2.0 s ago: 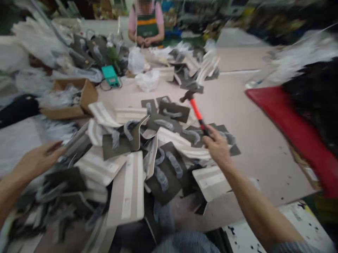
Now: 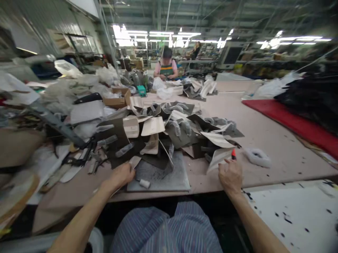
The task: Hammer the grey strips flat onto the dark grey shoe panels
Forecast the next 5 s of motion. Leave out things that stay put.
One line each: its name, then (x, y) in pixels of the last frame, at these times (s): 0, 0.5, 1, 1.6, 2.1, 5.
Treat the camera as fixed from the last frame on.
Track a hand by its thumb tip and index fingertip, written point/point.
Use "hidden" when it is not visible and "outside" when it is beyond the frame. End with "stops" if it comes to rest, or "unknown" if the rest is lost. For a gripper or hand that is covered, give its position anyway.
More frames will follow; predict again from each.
small metal cylinder punch: (145, 184) (145, 184) (145, 184) (145, 184) (145, 184) (191, 171)
dark grey panel with wrapped strip: (168, 155) (165, 157) (166, 155) (158, 166) hidden hidden
dark grey panel with wrapped strip: (129, 166) (115, 162) (89, 148) hidden hidden hidden
panel with cream striped backing: (219, 159) (219, 159) (219, 159) (219, 155) (214, 143) (218, 143)
left hand: (134, 169)/(131, 171) (107, 167)/(111, 167) (83, 144)/(84, 143) (161, 158)/(159, 161) unknown
right hand: (221, 164)/(224, 160) (166, 167)/(168, 158) (169, 166)/(172, 156) (210, 165)/(223, 159) (201, 148)/(208, 141) (188, 170)/(190, 171)

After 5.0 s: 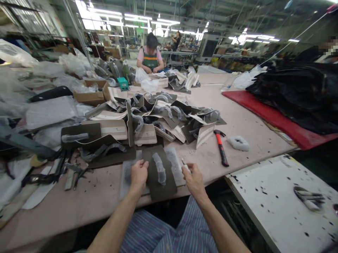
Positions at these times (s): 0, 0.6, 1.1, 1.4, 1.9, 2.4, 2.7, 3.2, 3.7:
red and black claw hammer: (221, 146) (221, 146) (221, 146) (221, 146) (221, 146) (221, 146) (221, 147) (220, 145) (231, 149)
small metal cylinder punch: (185, 167) (162, 168) (140, 169) (145, 152) (149, 153) (149, 154) (152, 156) stops
dark grey panel with wrapped strip: hidden (166, 169) (165, 175) (160, 178) (159, 180) stops
right hand: (183, 167)/(184, 167) (172, 189)/(168, 173) (167, 179)/(168, 163) (160, 183)/(160, 169) (158, 184)/(158, 179) (182, 170)/(181, 166) (215, 155)/(219, 151) (217, 142)/(220, 140) (228, 141)/(224, 145)

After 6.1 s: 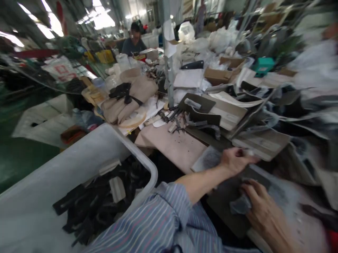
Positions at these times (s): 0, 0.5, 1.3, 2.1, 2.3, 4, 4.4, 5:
red and black claw hammer: (329, 232) (329, 232) outside outside outside outside stops
small metal cylinder punch: (242, 158) (236, 148) (249, 166) (248, 167) (249, 173) (228, 154) (234, 158) (234, 157)
dark grey panel with wrapped strip: (235, 200) (238, 197) (241, 201) (240, 201) (238, 201) (253, 204) hidden hidden
dark grey panel with wrapped strip: (237, 114) (237, 114) (237, 114) (237, 114) (237, 114) (237, 114) (237, 114) (240, 150)
right hand: (245, 199)/(237, 188) (239, 186)/(247, 181) (322, 239)/(334, 242) (319, 245)/(322, 247) (318, 233)/(315, 238) (289, 199)/(275, 194) (206, 160)/(204, 153) unknown

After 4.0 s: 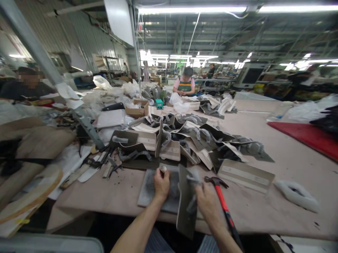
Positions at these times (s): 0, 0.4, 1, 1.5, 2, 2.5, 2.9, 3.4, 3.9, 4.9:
red and black claw hammer: (223, 202) (223, 202) (223, 202) (223, 202) (223, 202) (225, 201) (227, 207) (205, 185) (206, 190) (233, 202)
small metal cylinder punch: (163, 170) (167, 171) (168, 170) (145, 169) (173, 169) (175, 171) (178, 172) (178, 177) (178, 177) (164, 153)
dark grey panel with wrapped strip: (160, 138) (160, 138) (170, 163) (183, 197) (179, 208) (178, 207) (177, 208) (178, 208) (177, 210) (179, 190)
left hand: (169, 169)/(167, 171) (173, 172)/(173, 174) (172, 171)/(171, 172) (152, 166)/(151, 168) (179, 172)/(176, 168) (179, 174)/(177, 172) (180, 177)/(181, 176) (180, 180)/(182, 179) (180, 180)/(183, 177) (172, 157)/(169, 157)
right hand: (197, 183)/(193, 183) (137, 191)/(137, 183) unknown

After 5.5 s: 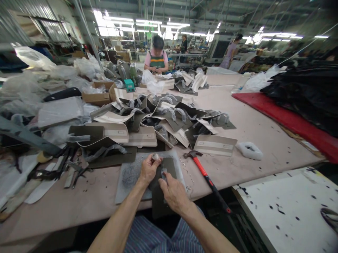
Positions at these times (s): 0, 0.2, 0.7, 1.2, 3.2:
red and black claw hammer: (206, 176) (206, 176) (205, 173) (200, 164) (200, 174)
small metal cylinder punch: (155, 157) (156, 157) (158, 158) (162, 160) (148, 157)
left hand: (161, 159)/(159, 157) (162, 159)/(161, 158) (163, 160)/(162, 159) (165, 164)/(166, 162) (154, 158)/(152, 160)
right hand: (161, 179)/(163, 173) (165, 178)/(166, 170) (202, 173)/(205, 173) (196, 165)/(195, 172) unknown

